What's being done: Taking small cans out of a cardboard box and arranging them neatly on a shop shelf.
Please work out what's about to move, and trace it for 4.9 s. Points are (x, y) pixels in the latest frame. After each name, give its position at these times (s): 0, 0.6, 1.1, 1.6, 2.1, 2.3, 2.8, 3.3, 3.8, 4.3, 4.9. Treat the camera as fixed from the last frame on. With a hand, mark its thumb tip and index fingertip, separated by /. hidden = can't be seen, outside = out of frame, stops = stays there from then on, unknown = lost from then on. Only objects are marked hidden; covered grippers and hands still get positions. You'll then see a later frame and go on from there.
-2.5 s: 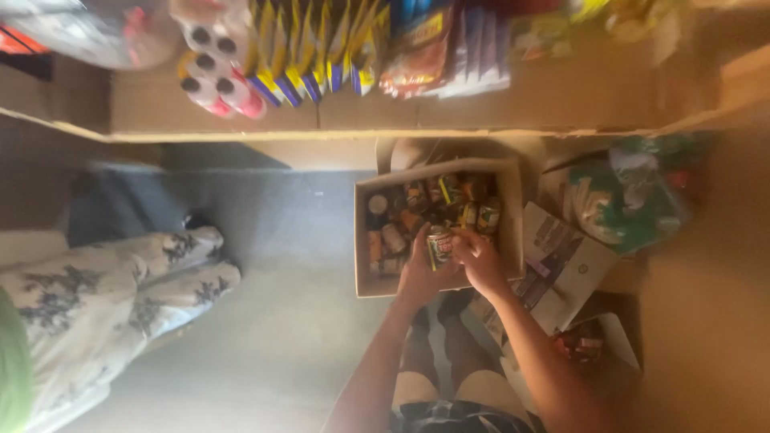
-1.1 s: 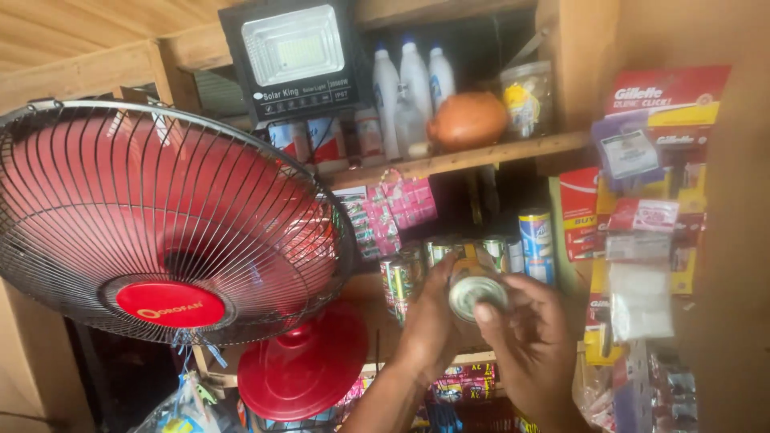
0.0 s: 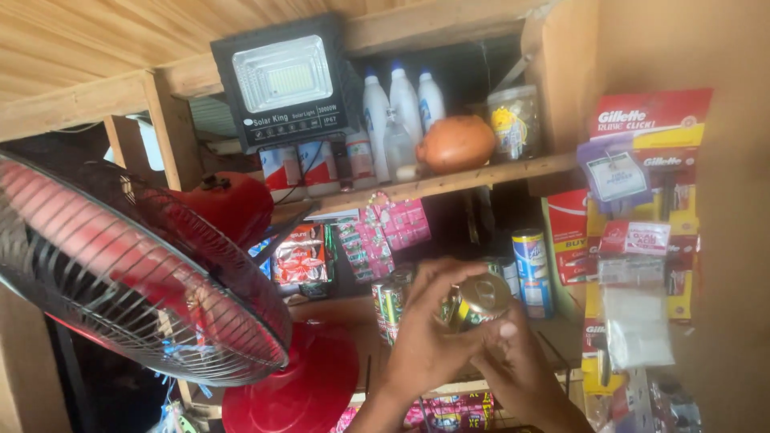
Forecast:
small green sardine can with gold lid: (479, 302) (488, 303) (452, 291) (422, 328) (425, 329) (421, 331) (426, 324) stops
small red sardine can with silver lid: hidden hidden hidden hidden hidden hidden hidden hidden hidden outside (441, 427)
left hand: (508, 330)/(483, 269) (505, 333)/(496, 273) (471, 298)/(435, 266) (430, 338)/(416, 326) (432, 342)/(419, 334) (430, 346)/(424, 344) (447, 372)/(442, 363) outside outside outside (447, 430)/(430, 402)
right hand: (474, 348)/(487, 308) (490, 320)/(489, 275) (456, 326)/(460, 300) (431, 342)/(440, 328) (440, 350)/(442, 341) (440, 350)/(440, 344) (459, 372)/(456, 358) outside outside outside outside

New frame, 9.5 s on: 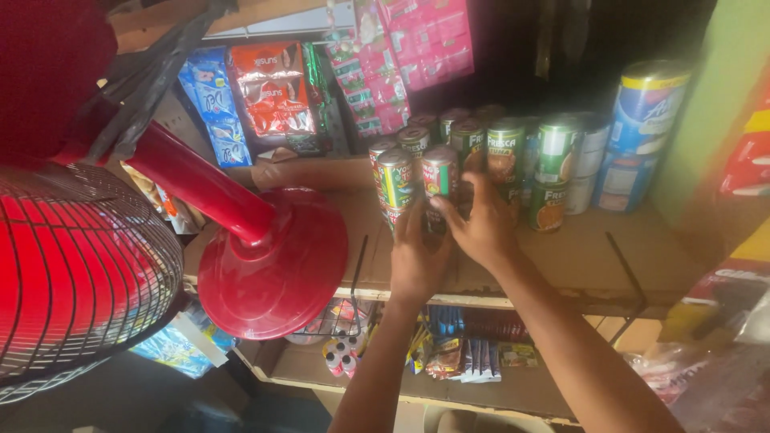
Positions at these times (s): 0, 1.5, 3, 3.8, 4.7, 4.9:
small red sardine can with silver lid: (440, 174) (437, 210) stops
small green sardine can with gold lid: hidden hidden hidden hidden (466, 400) (485, 306)
left hand: (449, 232)/(419, 195) (448, 304)/(453, 295) outside outside (467, 402)/(448, 368) (493, 324)/(463, 267)
right hand: (434, 200)/(463, 173) (485, 329)/(477, 316) outside outside (499, 419)/(477, 398) (533, 334)/(500, 314)

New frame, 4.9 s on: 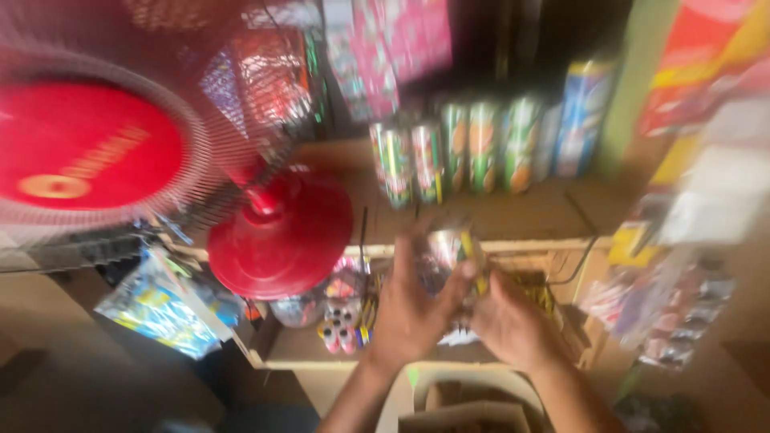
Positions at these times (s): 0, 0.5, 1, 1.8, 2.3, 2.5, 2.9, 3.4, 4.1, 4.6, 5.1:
small green sardine can with gold lid: (456, 259) (524, 133) (534, 95) (547, 182) (497, 152) (507, 161) (523, 153) (463, 168) (452, 202) (447, 198) (439, 204)
left hand: (464, 265)/(434, 228) (577, 200)/(547, 22) (470, 55)/(510, 57) (596, 247)/(605, 135) (576, 200)/(507, 110) (551, 213)/(518, 102) (540, 202)/(534, 102) (467, 190)/(451, 162) (457, 222)/(436, 197) (452, 224)/(432, 202) (442, 235)/(440, 229)
right hand: (499, 279)/(470, 268) (529, 186)/(504, 152) (574, 141)/(598, 81) (475, 220)/(516, 148) (495, 217)/(511, 167) (503, 216)/(505, 169) (483, 207)/(517, 144) (464, 196)/(472, 163) (456, 221)/(464, 208) (458, 222)/(456, 212) (461, 235)/(460, 227)

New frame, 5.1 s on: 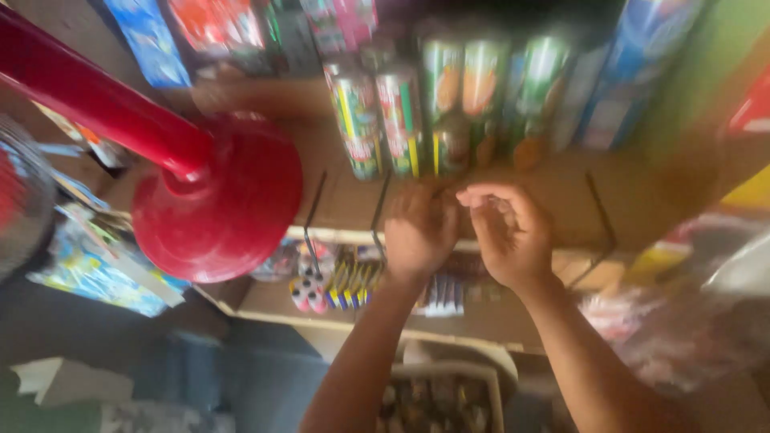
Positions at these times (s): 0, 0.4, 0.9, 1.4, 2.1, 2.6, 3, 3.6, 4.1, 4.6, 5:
small green sardine can with silver lid: hidden hidden hidden hidden hidden hidden hidden (431, 398) (460, 289) (694, 353) hidden
left hand: (447, 195)/(445, 184) (438, 361)/(438, 355) outside/(424, 427) (418, 403)/(415, 395) (417, 417)/(417, 408) (441, 431)/(439, 424) outside (441, 403)/(430, 382) (480, 341)/(462, 255) unknown
right hand: (473, 201)/(474, 188) (464, 367)/(463, 360) (448, 432)/(449, 430) (426, 398)/(430, 392) (448, 414)/(448, 412) outside outside (430, 431)/(435, 410) (465, 326)/(467, 291) (562, 299)/(561, 275) unknown

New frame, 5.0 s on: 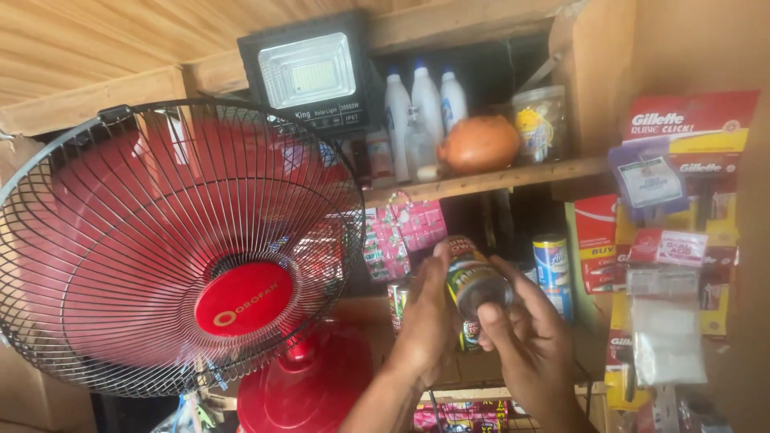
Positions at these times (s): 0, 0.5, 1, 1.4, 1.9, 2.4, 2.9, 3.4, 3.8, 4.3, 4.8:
small green sardine can with silver lid: (473, 279) (463, 275) (481, 306) (501, 289) (462, 300) (456, 302) (455, 306) (455, 306) hidden hidden hidden
left hand: (441, 254)/(470, 258) (461, 272)/(453, 247) (476, 333)/(478, 279) (506, 326)/(488, 259) (461, 323)/(454, 311) (456, 333)/(446, 315) (456, 340)/(446, 322) (459, 346)/(451, 330) outside outside outside
right hand: (489, 313)/(501, 263) (479, 325)/(487, 272) (476, 332)/(482, 274) (493, 332)/(507, 312) (461, 323)/(477, 298) (454, 322)/(468, 308) (458, 324)/(470, 313) (466, 333)/(475, 325) outside outside outside

